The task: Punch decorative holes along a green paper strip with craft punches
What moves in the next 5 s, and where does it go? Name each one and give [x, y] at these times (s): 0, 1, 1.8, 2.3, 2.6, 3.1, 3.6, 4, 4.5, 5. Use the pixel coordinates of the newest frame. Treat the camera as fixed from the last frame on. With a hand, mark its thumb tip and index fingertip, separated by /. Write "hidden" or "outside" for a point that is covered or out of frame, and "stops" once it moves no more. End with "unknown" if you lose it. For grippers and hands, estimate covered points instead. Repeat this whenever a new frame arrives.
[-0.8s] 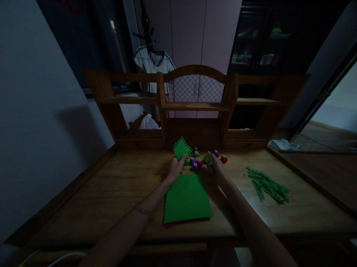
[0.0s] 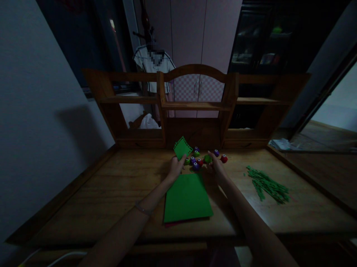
right hand: [210, 153]/[213, 165] [206, 155]/[205, 158] [199, 161]/[204, 163] [200, 160]/[203, 164] [200, 160]/[204, 163] [201, 161]/[204, 163] stops

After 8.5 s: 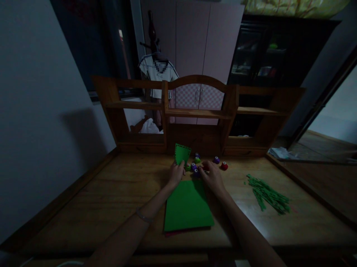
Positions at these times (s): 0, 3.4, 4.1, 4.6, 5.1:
purple craft punch: [193, 167] [206, 156] [199, 160] stops
left hand: [184, 161]/[185, 170] [191, 161]/[188, 172] [191, 162]/[189, 169] [192, 164]/[192, 167] unknown
right hand: [202, 168]/[202, 166] [207, 160]/[209, 153] [201, 166]/[201, 159] stops

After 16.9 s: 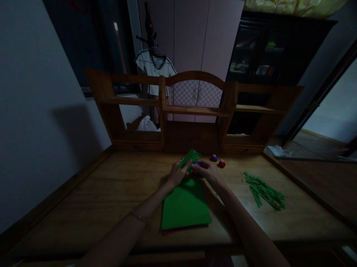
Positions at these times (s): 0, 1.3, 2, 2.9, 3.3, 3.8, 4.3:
purple craft punch: [196, 165] [196, 165] [196, 164] [197, 166] [196, 164] [202, 160] [207, 159]
right hand: [195, 166]/[194, 164] [194, 166]/[194, 163] [195, 166]/[194, 163] [195, 165]/[194, 166] [193, 166]/[194, 165] [205, 157]/[201, 158] [213, 153]/[206, 159]

